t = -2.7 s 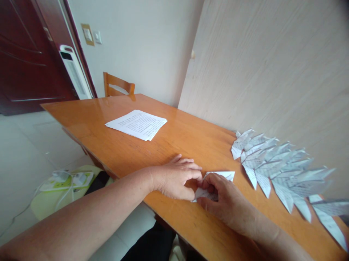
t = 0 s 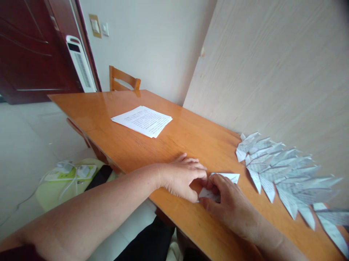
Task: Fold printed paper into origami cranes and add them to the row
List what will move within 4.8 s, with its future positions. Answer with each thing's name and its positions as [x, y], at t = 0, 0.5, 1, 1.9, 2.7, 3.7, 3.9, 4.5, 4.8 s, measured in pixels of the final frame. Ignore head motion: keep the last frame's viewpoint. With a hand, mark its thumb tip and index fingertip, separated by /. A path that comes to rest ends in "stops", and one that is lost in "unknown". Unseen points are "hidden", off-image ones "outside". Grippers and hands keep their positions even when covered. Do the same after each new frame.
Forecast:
left hand: [197, 203]/[205, 188] [194, 201]/[205, 187] [194, 198]/[206, 187] [210, 207]/[205, 184] [205, 208]/[204, 187] [206, 207]/[204, 186] [205, 207]/[204, 187] stops
right hand: [206, 197]/[207, 191] [206, 197]/[208, 192] [205, 198]/[207, 191] [210, 186]/[209, 193] [213, 200]/[214, 196] [211, 196]/[210, 192] [209, 199]/[208, 193] [221, 201]/[215, 194] [220, 202]/[217, 196]

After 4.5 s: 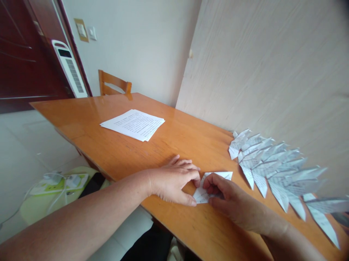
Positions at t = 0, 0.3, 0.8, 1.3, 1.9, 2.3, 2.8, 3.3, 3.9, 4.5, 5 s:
left hand: [196, 209]/[197, 189] [196, 208]/[197, 188] [196, 207]/[198, 188] [195, 207]/[197, 188] [191, 203]/[214, 183] [196, 204]/[230, 201] [196, 205]/[222, 202] [200, 213]/[223, 201] [202, 214]/[221, 202] [212, 198]/[218, 204] [212, 210]/[223, 203]
right hand: [215, 201]/[209, 195] [214, 202]/[210, 196] [215, 191]/[216, 190] [224, 178]/[218, 176] [219, 185]/[209, 182] [219, 186]/[211, 186] [219, 184]/[211, 182] [209, 173]/[216, 173] [207, 165]/[212, 174] stops

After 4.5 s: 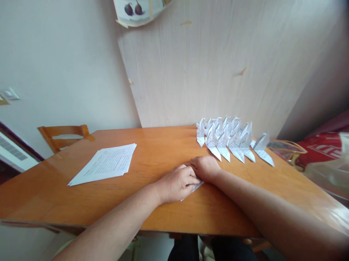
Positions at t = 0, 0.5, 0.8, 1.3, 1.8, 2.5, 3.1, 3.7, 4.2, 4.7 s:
left hand: [197, 187]/[203, 188] [198, 196]/[204, 186] [199, 213]/[198, 191] [198, 253]/[194, 197] outside/[191, 208] outside/[189, 211] [191, 203]/[193, 181] [194, 199]/[199, 185] [176, 192]/[191, 185] [184, 188]/[192, 183]
right hand: [187, 164]/[194, 168] [187, 164]/[193, 168] [187, 164]/[194, 168] [187, 164]/[195, 169] [187, 165]/[195, 170] [187, 165]/[195, 170] [187, 164]/[193, 169] [187, 163]/[193, 169] [200, 151]/[203, 159] [204, 163]/[208, 165]

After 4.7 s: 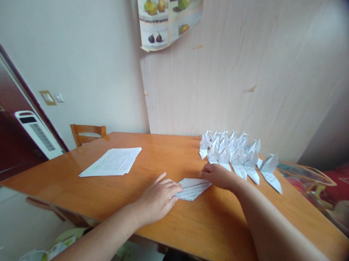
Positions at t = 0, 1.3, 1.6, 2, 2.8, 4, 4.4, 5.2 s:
partly folded printed origami paper: [192, 188] [190, 174] [193, 171] [193, 174] [193, 184] [184, 169] [187, 174] [190, 188]
left hand: [176, 198]/[185, 195] [182, 163]/[189, 170] [192, 166]/[192, 168] [192, 168]/[193, 170] [197, 175]/[199, 175] [183, 160]/[185, 161] [171, 156]/[165, 153] [179, 186]/[185, 186]
right hand: [202, 176]/[206, 179] [195, 163]/[193, 165] [197, 161]/[195, 163] [199, 156]/[201, 163] [196, 156]/[198, 164] [188, 164]/[189, 170] [190, 177]/[189, 176] [196, 174]/[195, 176]

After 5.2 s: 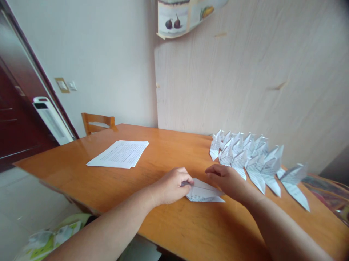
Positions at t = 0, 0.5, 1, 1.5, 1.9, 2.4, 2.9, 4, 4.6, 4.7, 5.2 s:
partly folded printed origami paper: [200, 191] [198, 191] [194, 190] stops
left hand: [188, 186]/[195, 187] [188, 189]/[196, 190] [185, 199]/[191, 193] [187, 197]/[189, 195] [187, 200]/[191, 193] [189, 192]/[189, 193] [187, 197]/[187, 195] [185, 191]/[186, 196] [187, 189]/[187, 193] stops
right hand: [207, 176]/[206, 178] [205, 193]/[204, 194] [206, 203]/[203, 200] [203, 204]/[202, 200] [203, 203]/[201, 199] [204, 203]/[202, 198] [201, 201]/[203, 202] [200, 196]/[203, 201] [198, 193]/[202, 198] stops

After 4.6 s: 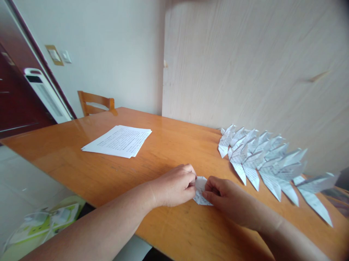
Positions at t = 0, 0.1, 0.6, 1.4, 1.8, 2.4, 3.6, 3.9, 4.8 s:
left hand: [194, 188]/[194, 192] [194, 188]/[193, 192] [194, 188]/[193, 190] [193, 188]/[193, 189] [193, 187]/[200, 194] [192, 187]/[201, 193] [191, 187]/[199, 193] [195, 189]/[198, 191] [184, 188]/[194, 187]
right hand: [205, 193]/[210, 199] [206, 194]/[210, 198] [206, 193]/[210, 196] [205, 194]/[209, 197] [206, 196]/[208, 196] [212, 200]/[213, 196] [204, 192]/[212, 194] stops

